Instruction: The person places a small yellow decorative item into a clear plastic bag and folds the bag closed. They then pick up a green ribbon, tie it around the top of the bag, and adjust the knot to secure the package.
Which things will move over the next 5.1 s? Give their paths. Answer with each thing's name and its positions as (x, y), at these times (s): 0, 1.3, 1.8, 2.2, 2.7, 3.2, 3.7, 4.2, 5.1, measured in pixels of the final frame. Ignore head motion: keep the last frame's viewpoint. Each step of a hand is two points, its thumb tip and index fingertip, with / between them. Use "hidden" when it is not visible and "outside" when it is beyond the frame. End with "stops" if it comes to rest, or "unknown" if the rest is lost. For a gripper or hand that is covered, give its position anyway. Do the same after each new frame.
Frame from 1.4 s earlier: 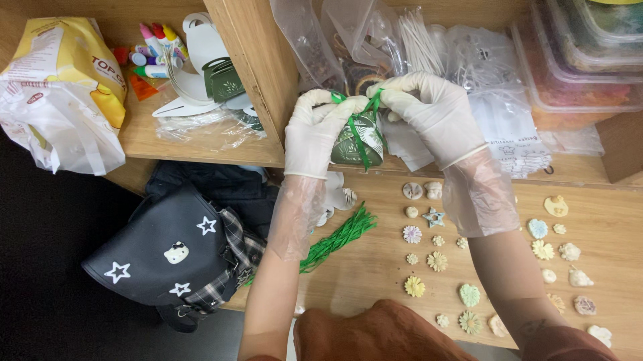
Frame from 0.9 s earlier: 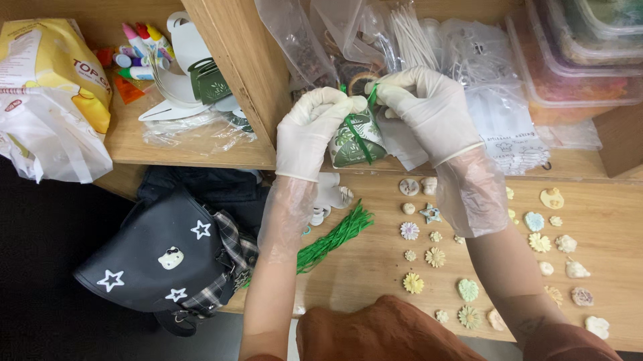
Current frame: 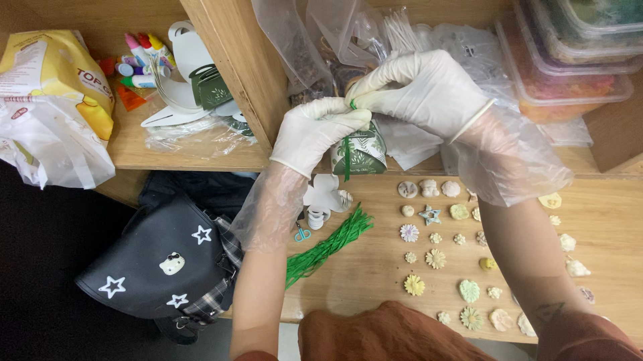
green leaf-patterned gift box: (359, 150) (357, 153) (367, 150) (360, 148) (360, 151) (362, 139) (360, 136) (360, 137) (357, 158)
left hand: (363, 117)/(360, 108) (350, 118)/(350, 108) (351, 103)/(344, 94) (351, 112)/(344, 102) (353, 116)/(346, 97) (351, 114)/(349, 97) (345, 118)/(338, 99) (347, 113)/(340, 83) (348, 116)/(334, 97)
right hand: (363, 105)/(360, 98) (361, 108)/(358, 96) (370, 108)/(370, 109) (372, 114)/(373, 102) (369, 126)/(384, 87) (342, 144)/(348, 123) (341, 143)/(350, 117) (341, 143)/(352, 113) (372, 117)/(371, 126)

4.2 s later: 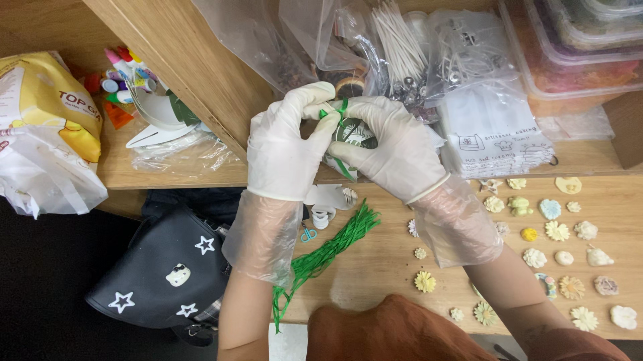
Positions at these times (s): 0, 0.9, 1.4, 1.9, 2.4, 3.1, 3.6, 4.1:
green leaf-patterned gift box: (353, 142) (351, 164) (354, 164) (358, 165) (364, 162) (355, 156) (359, 152) (347, 147)
green ribbon: (340, 113) (345, 117) (351, 120) (356, 123) (357, 122) (354, 118) (358, 116) (345, 116)
left hand: (336, 118)/(325, 87) (338, 120)/(322, 100) (346, 120)/(332, 107) (350, 121)/(338, 109) (346, 118)/(334, 106) (342, 120)/(333, 106) (339, 124)/(330, 111) (307, 125)/(305, 85)
right hand: (333, 150)/(343, 116) (364, 121)/(363, 130) (355, 125)/(352, 120) (364, 128)/(364, 118) (384, 105)/(384, 104) (381, 116)/(384, 116) (402, 127)/(404, 125) (368, 166)/(374, 101)

